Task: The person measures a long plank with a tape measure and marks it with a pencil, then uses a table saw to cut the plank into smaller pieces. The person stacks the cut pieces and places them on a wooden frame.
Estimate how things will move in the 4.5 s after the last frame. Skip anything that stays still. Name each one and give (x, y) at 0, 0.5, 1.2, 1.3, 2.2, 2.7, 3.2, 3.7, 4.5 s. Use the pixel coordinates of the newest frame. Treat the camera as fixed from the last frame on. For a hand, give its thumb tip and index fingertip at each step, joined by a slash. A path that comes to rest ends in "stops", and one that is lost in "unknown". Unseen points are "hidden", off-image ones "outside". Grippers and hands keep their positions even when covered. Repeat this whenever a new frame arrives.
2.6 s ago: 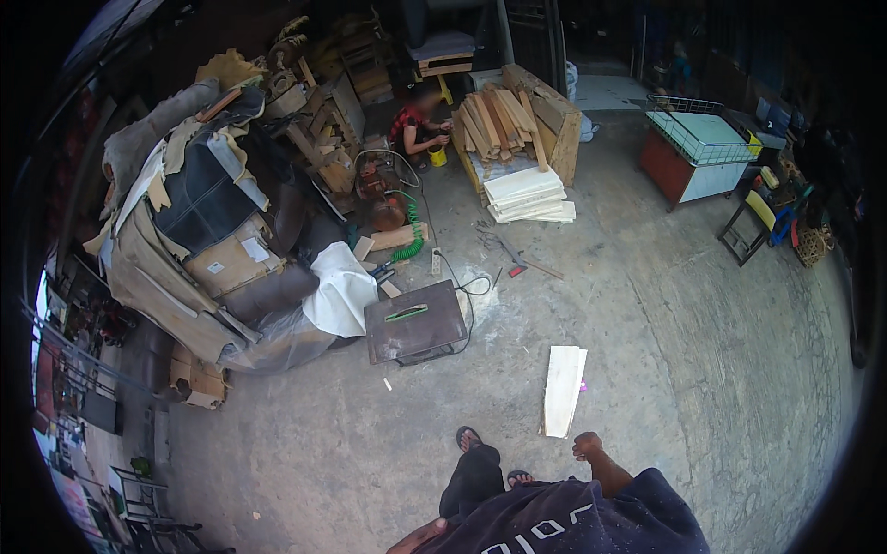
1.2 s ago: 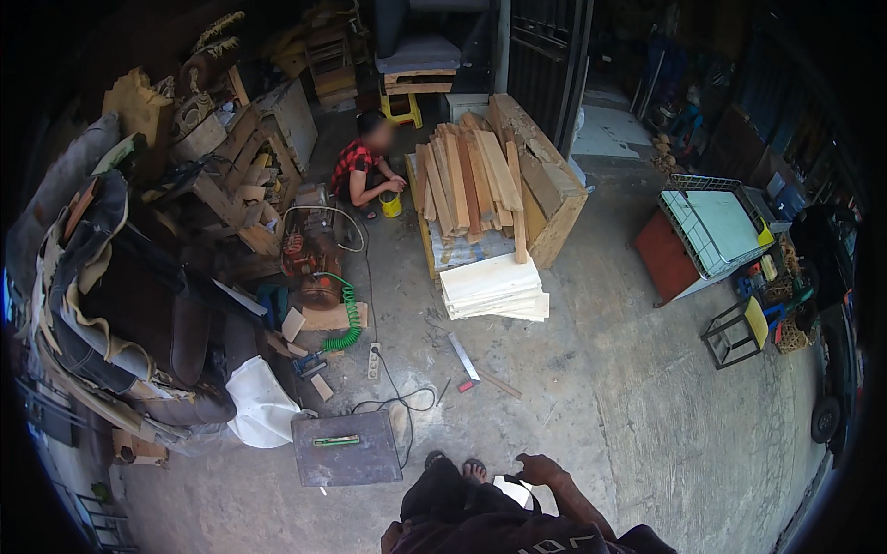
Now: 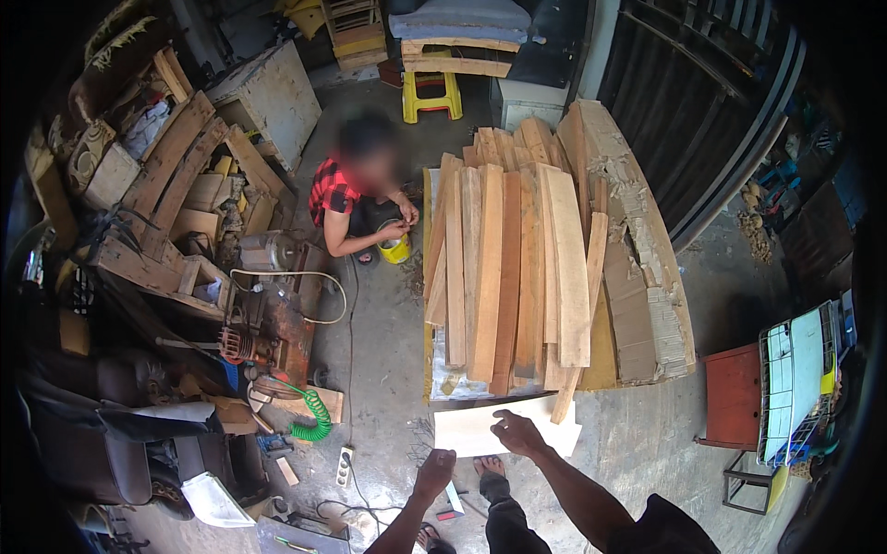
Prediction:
light tan wooden plank: (488, 270) (497, 268) (494, 287) (493, 287) (423, 404) (401, 429) (406, 498) (411, 533) (402, 514)
dark reddish-brown plank: (509, 277) (518, 278) (542, 275) (547, 274) (582, 253) stops
greyish weathered plank: (471, 256) (471, 256) (471, 256) (471, 256) (471, 256) (459, 262) (397, 396) (374, 540) (379, 502)
left hand: (452, 452)/(447, 454) (493, 355)/(474, 359) (480, 381)/(503, 387) (485, 385)/(498, 391) (462, 521)/(455, 523) (457, 517)/(458, 519) (446, 536)/(464, 540) outside/(471, 547) (430, 540)/(450, 534)
right hand: (493, 433)/(499, 421) (499, 386)/(502, 392) (574, 383)/(541, 375) (585, 386)/(548, 376) (470, 370)/(497, 345) (472, 348)/(500, 333) (482, 450)/(492, 414) (453, 532)/(457, 529) (457, 392)/(460, 378)

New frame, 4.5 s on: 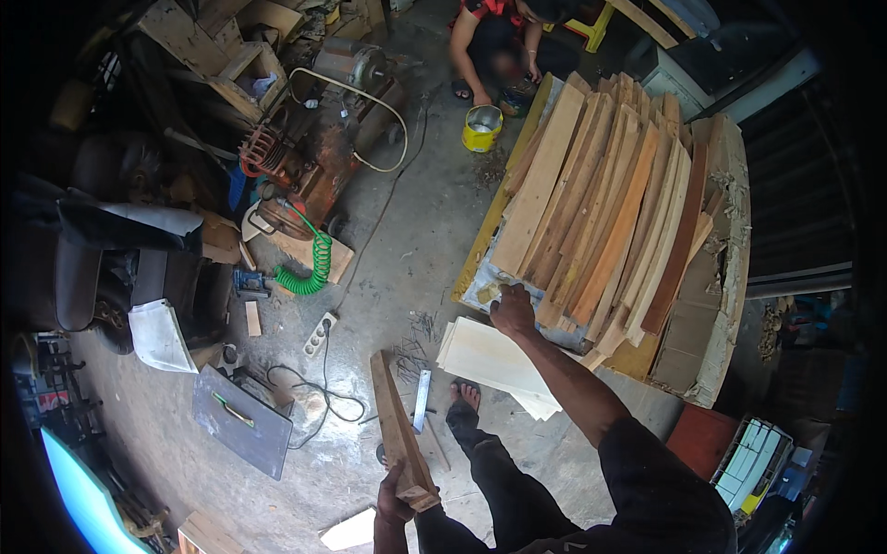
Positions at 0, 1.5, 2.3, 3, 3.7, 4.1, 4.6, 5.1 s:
light tan wooden plank: (392, 432) (403, 437) (405, 449) (401, 456) (413, 450) (412, 448) (413, 448) (399, 446)
greyish weathered plank: (403, 427) (389, 411) (337, 451) (330, 475) (354, 459) (354, 458) (354, 460) (379, 440)
orange-brown wooden plank: (619, 229) (496, 350) (417, 425) (416, 441) (414, 440) (411, 440) (414, 440) (466, 402)
left hand: (397, 464)/(419, 463) (419, 472)/(441, 474) (412, 487)/(443, 479) (408, 497)/(433, 485) (424, 501)/(445, 490) (425, 501)/(447, 492) (426, 500)/(450, 493) (407, 498)/(434, 496)
right hand: (492, 306)/(501, 292) (494, 393)/(521, 363) (421, 432)/(422, 411) (424, 449)/(431, 416) (435, 456)/(438, 424) (435, 457)/(439, 425) (442, 457)/(442, 424) (489, 441)/(499, 404)

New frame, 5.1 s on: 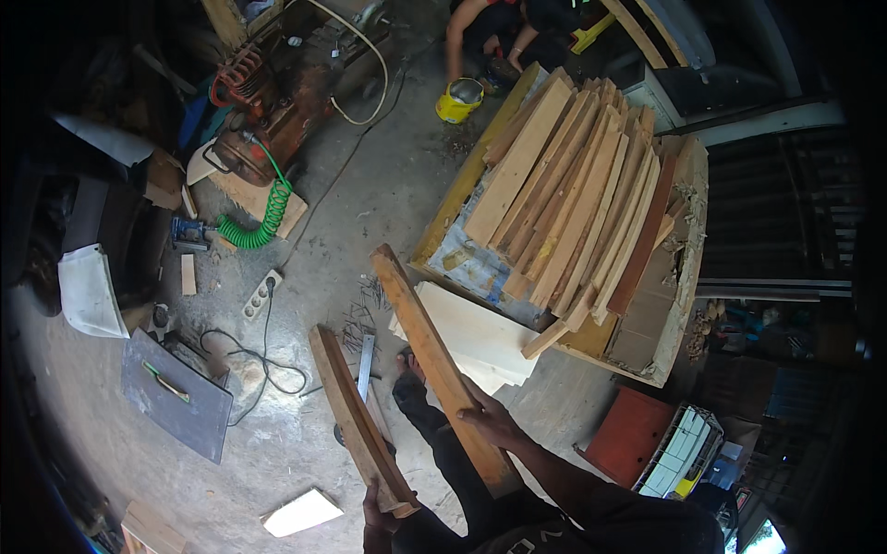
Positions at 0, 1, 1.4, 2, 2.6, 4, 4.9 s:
light tan wooden plank: (353, 422) (391, 381) (395, 373) (393, 378) (383, 380) (323, 445) outside
greyish weathered plank: (364, 417) (402, 378) (407, 370) (403, 375) (393, 376) (314, 448) outside
orange-brown wooden plank: (443, 371) (678, 211) stops
pair of pale wooden planks: (523, 162) (523, 162) (523, 162) (523, 162) (523, 162) (512, 178) (270, 510)
left hand: (368, 480)/(393, 476) (375, 458)/(392, 457) (370, 451)/(392, 445) (385, 456)/(398, 455) (382, 457)/(400, 458) (380, 475)/(409, 466) outside
right hand: (460, 414)/(466, 375) (522, 255)/(524, 243) (557, 266)/(563, 261) (528, 227)/(514, 214) (528, 237)/(520, 225) (499, 260)/(481, 250) outside

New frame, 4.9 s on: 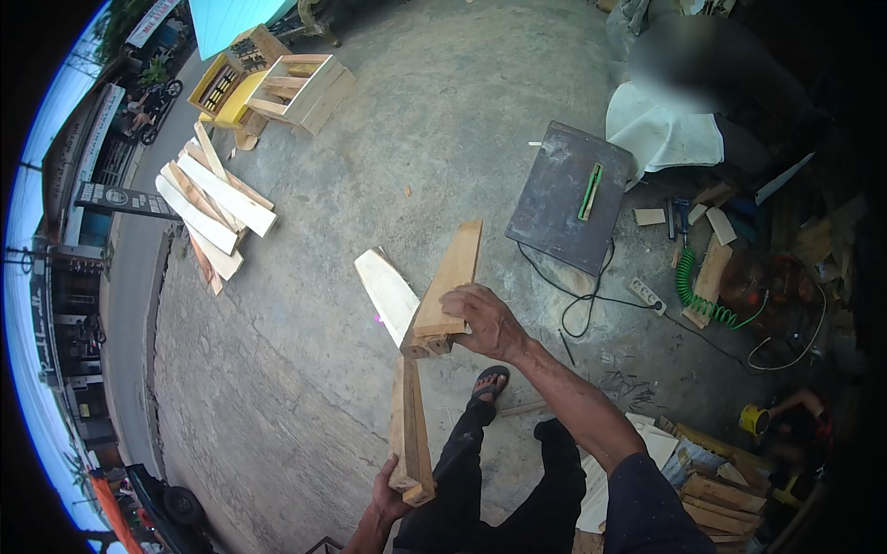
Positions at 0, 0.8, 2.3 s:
light tan wooden plank: (417, 429) (388, 304) (559, 310)
greyish weathered plank: (405, 427) (377, 289) (541, 320)
pair of pale wooden planks: (446, 288) (443, 235) (443, 235)
left hand: (390, 457)/(419, 455) (405, 352)/(393, 342) (547, 449)/(538, 449)
right hand: (459, 337)/(455, 310) (555, 482)/(560, 476) (704, 465)/(710, 458)

